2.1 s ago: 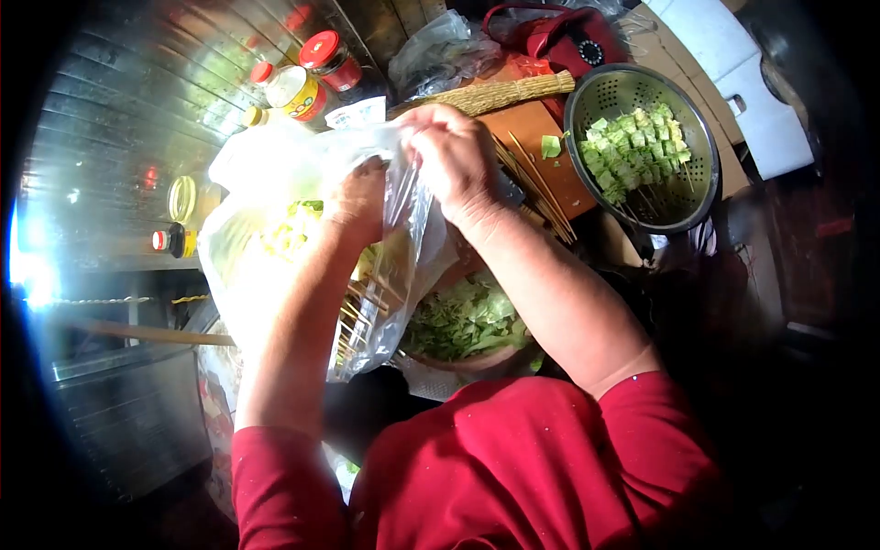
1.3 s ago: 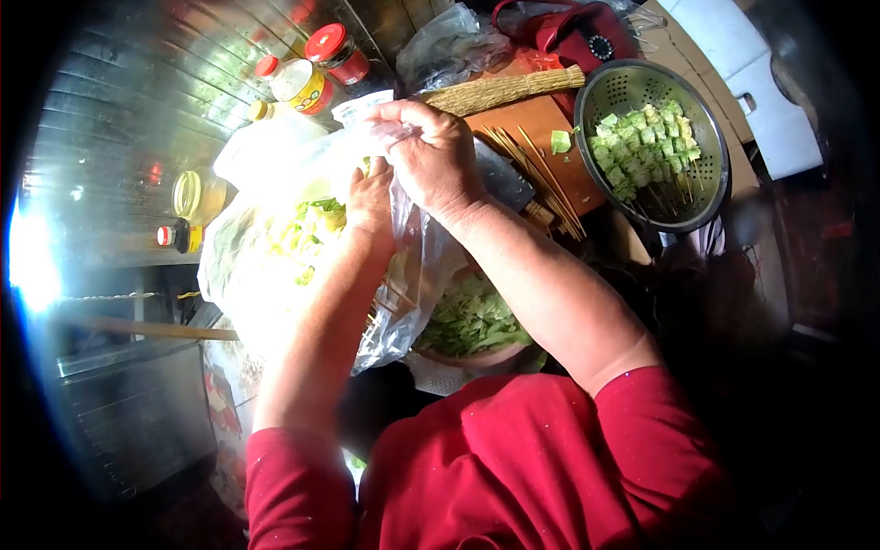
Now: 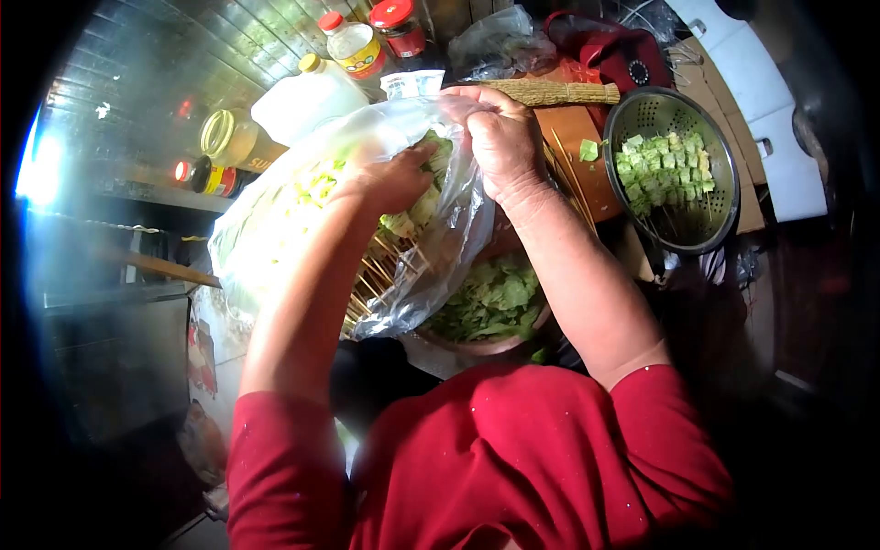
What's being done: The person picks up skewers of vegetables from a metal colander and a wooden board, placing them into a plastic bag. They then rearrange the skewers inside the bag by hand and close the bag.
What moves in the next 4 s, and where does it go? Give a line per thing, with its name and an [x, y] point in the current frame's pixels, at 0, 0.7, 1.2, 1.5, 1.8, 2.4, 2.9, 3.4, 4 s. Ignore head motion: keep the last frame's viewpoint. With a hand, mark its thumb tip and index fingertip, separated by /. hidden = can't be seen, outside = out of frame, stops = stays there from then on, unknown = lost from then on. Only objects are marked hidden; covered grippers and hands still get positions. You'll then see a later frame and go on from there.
clear plastic bag: [351, 217] [343, 241] [362, 218] stops
left hand: [417, 178]/[420, 153] [382, 224]/[365, 186] [376, 221]/[359, 190] [383, 221]/[358, 192] [380, 222]/[358, 191] [376, 220]/[358, 187] [370, 218]/[362, 187] stops
right hand: [452, 110]/[442, 99] [466, 163]/[465, 120] [412, 202]/[404, 164] [399, 183]/[398, 150] [398, 181]/[387, 156] [424, 225]/[415, 175] [656, 221]/[652, 219] [651, 236]/[670, 214] [643, 229]/[649, 216]

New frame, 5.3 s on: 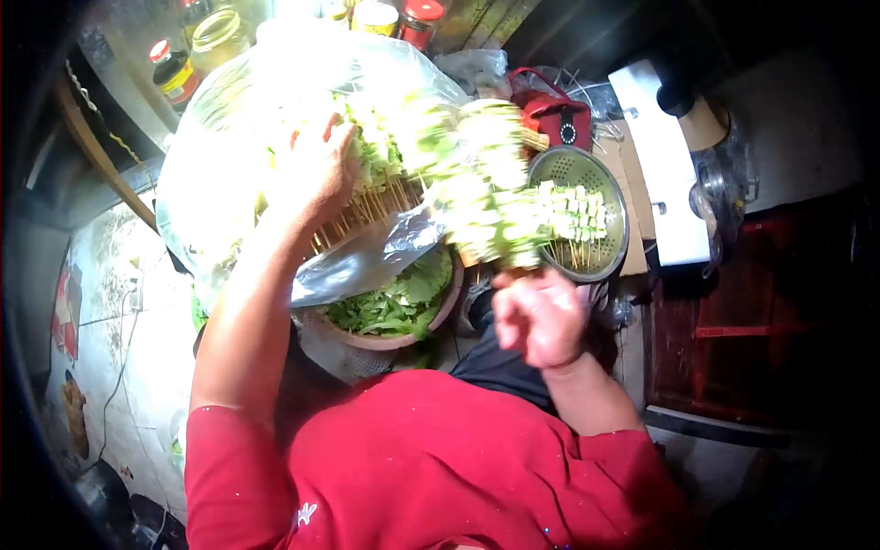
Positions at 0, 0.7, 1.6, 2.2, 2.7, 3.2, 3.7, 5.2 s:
clear plastic bag: [309, 168] [309, 168] [309, 168] [322, 170] [328, 159] [322, 157] [306, 173] [308, 166]
bunch of lettuce skewers: [488, 192] [381, 126] [382, 128] [383, 126] hidden hidden hidden hidden
left hand: [340, 158]/[345, 130] [348, 174]/[347, 132] [349, 170]/[350, 127] [412, 180]/[415, 147] [402, 150]/[414, 132] [404, 157]/[398, 150] [405, 155]/[402, 150] [412, 144]/[410, 134]
right hand: [519, 282]/[503, 279] [417, 171]/[402, 172] [412, 174]/[411, 184] [461, 173]/[481, 152] [485, 147]/[482, 145] [461, 167]/[456, 160] [398, 105]/[406, 103] [407, 71]/[404, 77]

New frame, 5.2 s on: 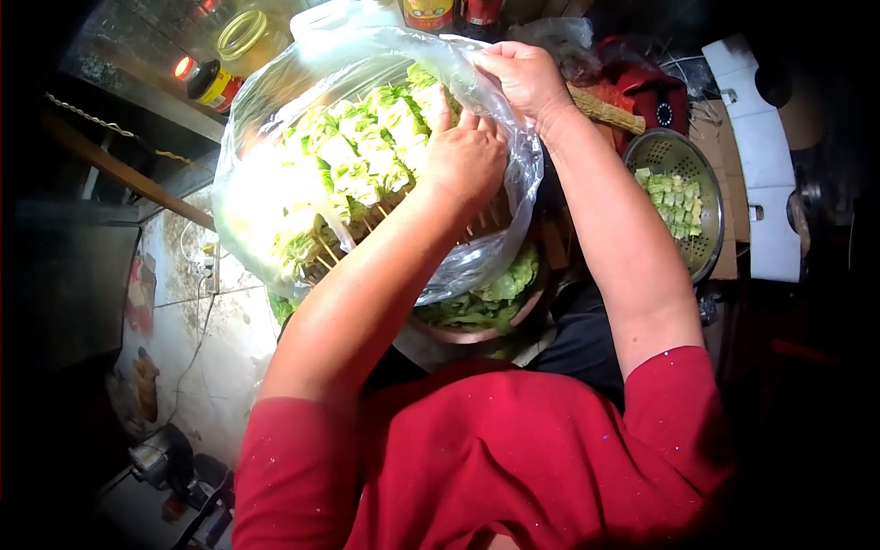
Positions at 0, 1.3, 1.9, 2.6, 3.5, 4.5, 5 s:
bunch of lettuce skewers: hidden hidden hidden [695, 220] [681, 204] [458, 128] [468, 128]
left hand: [489, 145]/[486, 130] [492, 150]/[511, 143] [480, 146]/[467, 143] [430, 224]/[462, 205] [434, 183]/[435, 151] [420, 192]/[422, 156] [461, 177]/[446, 128]
right hand: [474, 56]/[472, 61] [559, 127]/[551, 115] [535, 136]/[536, 128] [672, 216]/[669, 219] [680, 242]/[674, 243] [491, 200]/[477, 209] [498, 200]/[497, 192]

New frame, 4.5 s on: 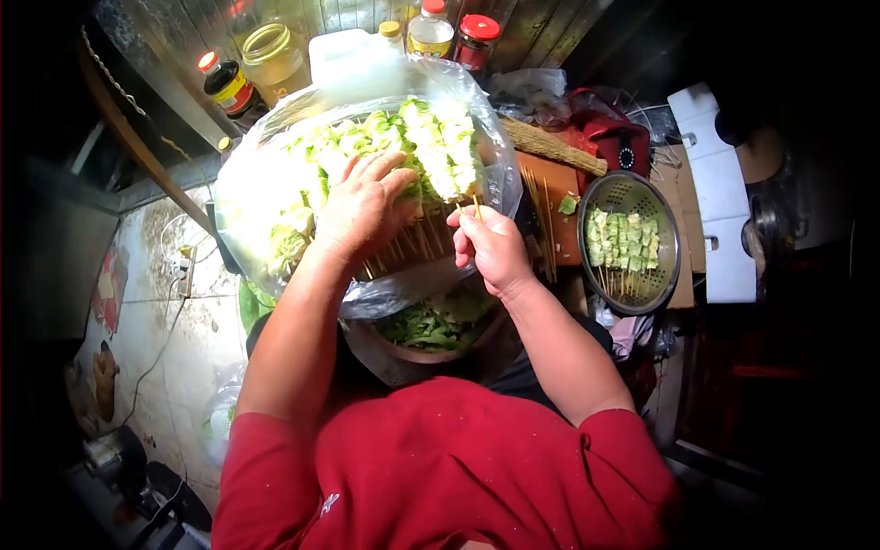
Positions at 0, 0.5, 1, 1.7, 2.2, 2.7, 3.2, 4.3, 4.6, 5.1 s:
clear plastic bag: [366, 186] [366, 186] [366, 186] [357, 191] [358, 183] [362, 182] [357, 179] [384, 182] [386, 184] [375, 193]
left hand: [405, 206]/[410, 174] [441, 195]/[433, 153] [437, 188]/[438, 135] [430, 183]/[440, 141] [434, 192]/[439, 147] [442, 194]/[449, 135] [441, 191]/[447, 140] [466, 186]/[476, 150] [468, 190]/[478, 153] [356, 249]/[344, 199]
right hand: [465, 216]/[452, 224] [470, 218]/[469, 212] [472, 203]/[475, 206] [453, 124]/[470, 103] [481, 92]/[475, 93] [431, 99]/[447, 89] [457, 70]/[457, 67] [531, 160]/[519, 160] [539, 161]/[528, 167] [522, 176]/[518, 176]

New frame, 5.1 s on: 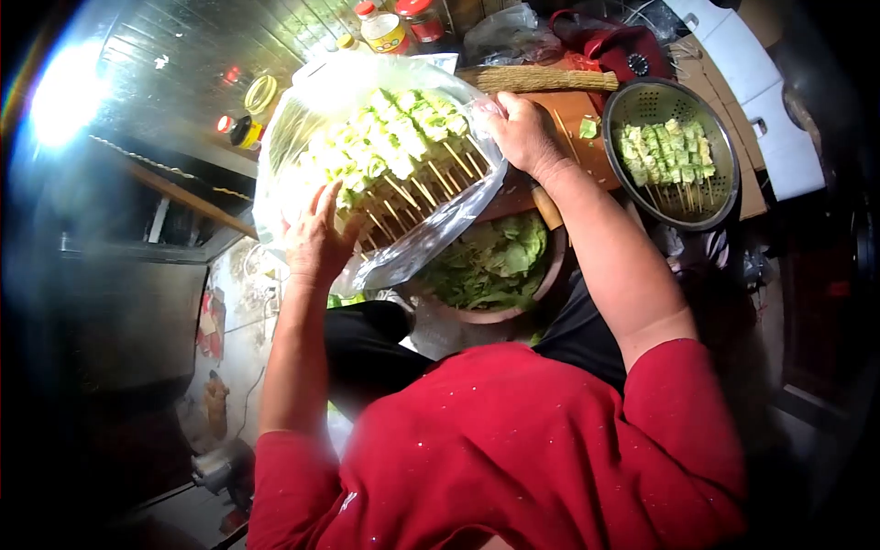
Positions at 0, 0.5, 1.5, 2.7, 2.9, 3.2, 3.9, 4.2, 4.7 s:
clear plastic bag: [378, 172] [375, 170] [357, 185] [370, 173] [373, 176] [376, 180] [371, 174] [377, 172] [351, 163]
left hand: [358, 219]/[337, 183] [336, 334]/[321, 280] [180, 269]/[184, 267] [190, 244]/[233, 220] [195, 245]/[236, 221] [190, 266]/[184, 254] [456, 130]/[467, 115] [452, 131]/[460, 116] [449, 115]/[452, 106]
right hand: [478, 108]/[483, 111] [457, 223]/[448, 214] [436, 251]/[440, 247] [500, 175]/[499, 164] [494, 172]/[498, 168] [507, 143]/[521, 136] [519, 142]/[519, 140] [546, 115]/[547, 120] [466, 125]/[466, 127]

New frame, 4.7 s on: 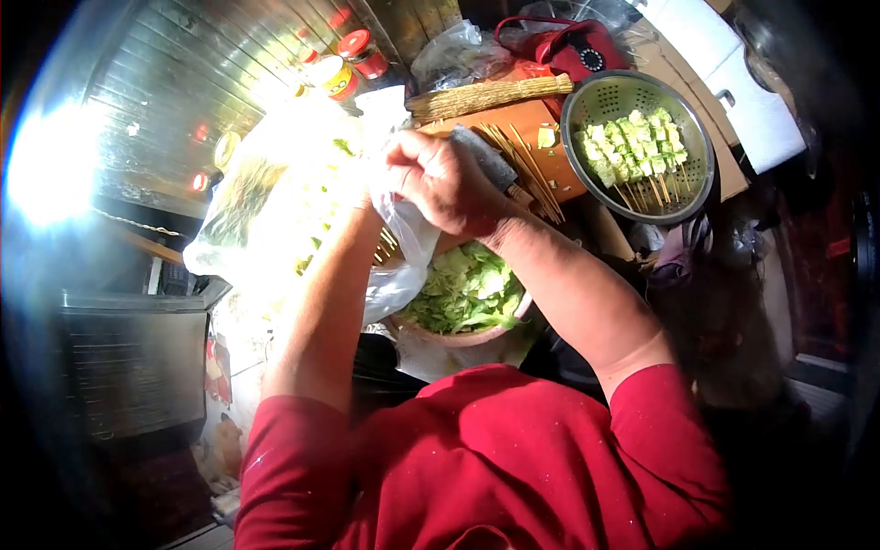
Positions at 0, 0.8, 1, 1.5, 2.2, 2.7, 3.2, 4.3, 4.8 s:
clear plastic bag: [309, 213] [338, 218] [337, 216] [331, 220] [346, 220] [337, 216] [324, 213] [330, 215] [323, 218]
bunch of lettuce skewers: [667, 142] [667, 142] [667, 142] [668, 144] [660, 141] [640, 118] [323, 235] [261, 293] [257, 293]
left hand: [395, 153]/[398, 142] [236, 282]/[209, 261] [220, 302]/[190, 292] [233, 324]/[241, 318] [257, 334]/[259, 319] [237, 318]/[236, 310] [234, 320]/[227, 313] [227, 323]/[228, 320] [218, 322]/[216, 312]
right hand: [387, 172]/[389, 173] [451, 136]/[457, 137] [577, 124]/[580, 130] [668, 183]/[670, 191] [658, 194]/[662, 199] [652, 162]/[648, 162] [365, 316]/[370, 313] [296, 329]/[297, 328] [294, 330]/[302, 332]

